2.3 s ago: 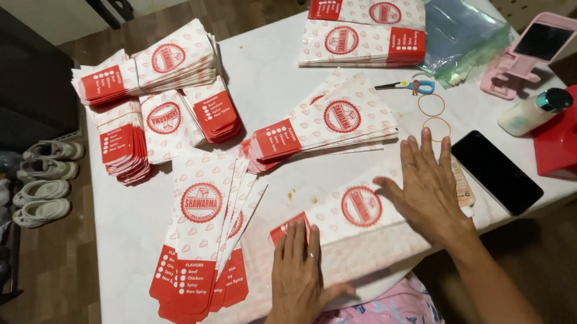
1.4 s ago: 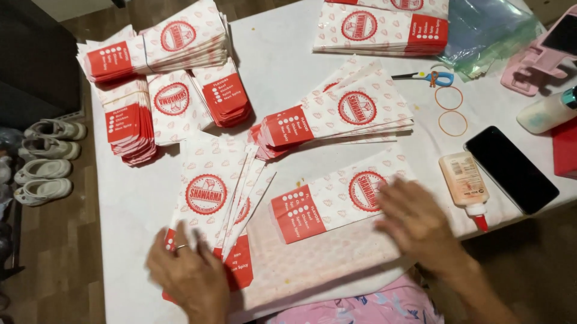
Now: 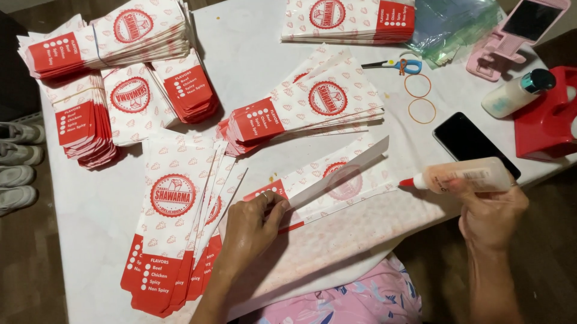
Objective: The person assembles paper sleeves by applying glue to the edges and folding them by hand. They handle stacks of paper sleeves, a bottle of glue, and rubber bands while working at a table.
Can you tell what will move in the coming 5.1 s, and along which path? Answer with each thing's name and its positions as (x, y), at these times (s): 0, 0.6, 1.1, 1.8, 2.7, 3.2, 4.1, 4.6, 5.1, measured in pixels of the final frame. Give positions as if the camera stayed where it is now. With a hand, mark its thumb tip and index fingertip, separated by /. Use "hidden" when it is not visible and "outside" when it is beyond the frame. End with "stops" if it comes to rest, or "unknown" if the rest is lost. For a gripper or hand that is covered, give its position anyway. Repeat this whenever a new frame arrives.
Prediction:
glue bottle with red tip: (464, 177) (383, 199) (308, 219) (431, 171) (431, 171) (432, 172) (406, 191) (456, 182) (367, 200)
red and white shawarma paper sleeve: (325, 183) (322, 180) (316, 175) (321, 189) (287, 220) (174, 212) (173, 218) stops
red and white shawarma paper sleeve: (308, 105) (308, 105) (308, 105) (308, 105) (334, 184) (320, 185) (321, 181) (321, 177) (315, 170)
left hand: (284, 204)/(283, 207) (278, 200)/(277, 208) (275, 208)/(279, 213) (312, 246)/(308, 221) (239, 273)/(233, 251) (203, 234)/(194, 219) (279, 197)/(279, 193) (274, 192)/(275, 193) (269, 188)/(268, 194)
right hand: (452, 181)/(469, 173) (375, 208)/(382, 199) (311, 227)/(317, 218) (328, 250)/(327, 202) (376, 195)/(370, 169) (435, 185)/(449, 162) (398, 200)/(413, 189) (446, 187)/(463, 179) (360, 208)/(366, 200)

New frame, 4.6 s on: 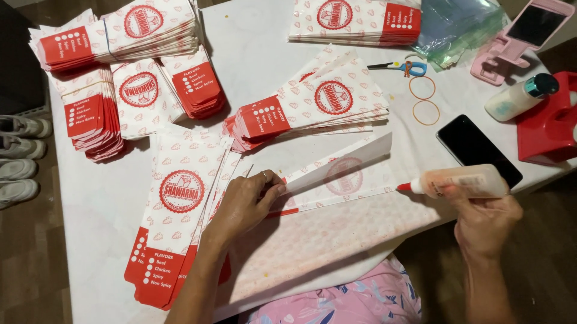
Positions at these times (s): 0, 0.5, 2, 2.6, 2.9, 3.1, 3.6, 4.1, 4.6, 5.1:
glue bottle with red tip: (460, 183) (372, 199) (431, 170) (436, 171) (436, 171) (431, 164) (506, 184) (409, 209) (471, 203) (391, 212)
red and white shawarma paper sleeve: (326, 175) (321, 168) (319, 193) (317, 234) (178, 195) (179, 198) stops
red and white shawarma paper sleeve: (315, 103) (315, 103) (315, 103) (314, 118) (336, 186) (336, 191) (336, 192) (337, 180) (336, 179) (336, 167)
left hand: (279, 188)/(280, 190) (274, 184)/(273, 191) (321, 273)/(297, 249) (283, 263)/(283, 238) (157, 212)/(144, 198) (174, 212)/(166, 195) (307, 222)/(308, 205) (290, 193)/(291, 191) (289, 191)/(289, 192) (285, 184)/(284, 191)
right hand: (450, 188)/(467, 180) (364, 207)/(370, 199) (433, 167)/(448, 154) (339, 135)/(330, 119) (352, 213)/(351, 191) (428, 190)/(434, 171) (477, 200)/(484, 188) (402, 217)/(415, 207) (466, 208)/(486, 201) (385, 220)/(398, 208)

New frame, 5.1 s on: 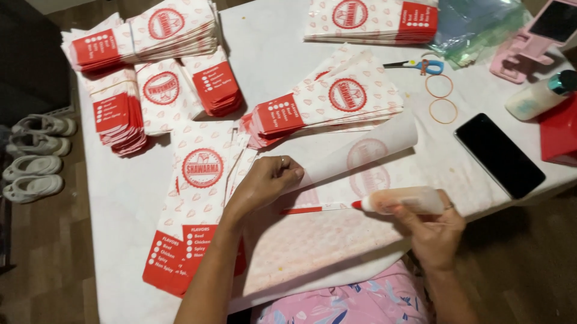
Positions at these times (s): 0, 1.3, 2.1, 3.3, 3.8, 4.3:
glue bottle with red tip: (403, 202) (433, 212) (471, 174) stops
red and white shawarma paper sleeve: (348, 160) (352, 182) (350, 181) (350, 177) (351, 183) (335, 220)
left hand: (298, 173)/(298, 181) (321, 216)/(323, 203) (319, 209)/(323, 198) (340, 223)/(339, 199) (360, 254)/(342, 206) (299, 248)/(298, 227)
right hand: (397, 211)/(411, 199) (447, 208)/(437, 190) (412, 200)/(407, 192) (351, 197)/(348, 168) (414, 177)/(404, 140) (373, 115)/(366, 95)

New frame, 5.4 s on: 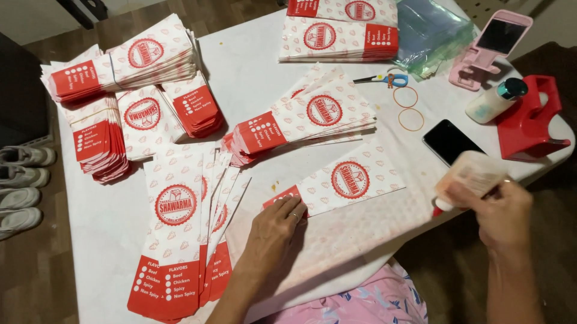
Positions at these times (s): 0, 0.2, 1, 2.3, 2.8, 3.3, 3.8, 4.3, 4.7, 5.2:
glue bottle with red tip: (467, 180) (474, 184) (394, 194) (310, 213) (438, 177) (431, 177) stops
red and white shawarma paper sleeve: (333, 186) (333, 187) (332, 187) (329, 170) (330, 188) (331, 185) (334, 182) (332, 183) (336, 187) (336, 196)
left hand: (306, 222)/(306, 206) (305, 221)/(306, 210) (298, 201)/(295, 200) (285, 188)/(285, 194) (305, 218)/(306, 210) (304, 219)/(306, 213) (303, 235)/(303, 211) (289, 231)/(286, 224) (320, 198)/(308, 178) (300, 216)/(297, 195)
right hand: (458, 190)/(472, 182) (470, 191)/(484, 178) (387, 202)/(408, 191) (303, 222)/(317, 211) (438, 175)/(451, 161) (387, 195)/(382, 191) (376, 209)/(371, 192) (358, 197)/(358, 155) (360, 200)/(363, 147) (319, 239)/(318, 185)

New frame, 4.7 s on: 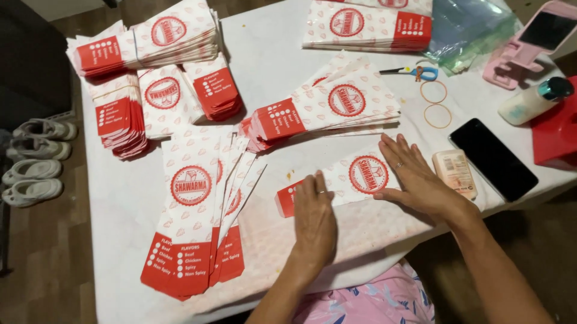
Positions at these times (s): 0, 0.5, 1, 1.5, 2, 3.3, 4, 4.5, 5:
glue bottle with red tip: (454, 176) (454, 176) (454, 176) (454, 176) (454, 176) (506, 185) (472, 183) (415, 196) (315, 222)
red and white shawarma paper sleeve: (349, 181) (348, 191) (340, 171) (227, 153) (192, 199) (187, 198) stops
red and white shawarma paper sleeve: (327, 106) (327, 106) (327, 106) (325, 110) (333, 158) (340, 188) (338, 171) (335, 171) (329, 170)
left hand: (332, 192)/(321, 170) (311, 208)/(308, 187) (319, 188)/(311, 175) (195, 197)/(189, 179) (219, 216)/(200, 209) (319, 200)/(314, 199) (310, 182)/(307, 186) (309, 180)/(302, 187) (306, 178)/(302, 188)
right hand: (373, 195)/(379, 142) (329, 232)/(331, 177) (372, 132)/(383, 126) (361, 119)/(353, 106) (368, 158)/(361, 149) (497, 189)/(518, 180) (466, 185)/(484, 182) (411, 200)/(424, 192) (312, 231)/(321, 215)

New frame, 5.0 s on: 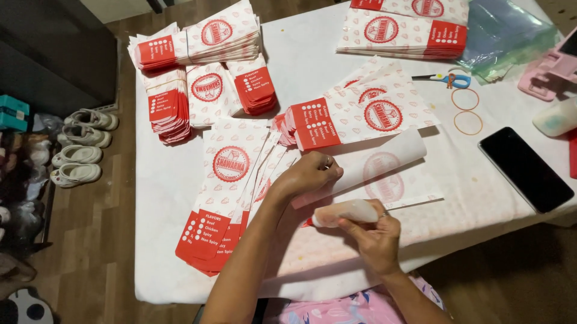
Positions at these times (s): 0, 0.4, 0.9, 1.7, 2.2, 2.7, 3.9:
glue bottle with red tip: (344, 214) (458, 179) (475, 177) stops
red and white shawarma paper sleeve: (362, 166) (360, 185) (366, 187) (365, 186) (362, 188) (364, 190) (367, 187)
left hand: (338, 173)/(333, 182) (344, 205)/(339, 208) (329, 223)/(330, 212) (332, 224)/(338, 208) (349, 214)/(343, 216) (350, 209)/(344, 180) (336, 211)/(329, 182)
right hand: (341, 223)/(351, 209) (468, 169)/(470, 164) (429, 207)/(422, 197) (419, 209)/(412, 196) (381, 205)/(388, 195) (387, 207)/(393, 154) (375, 240)/(386, 174)

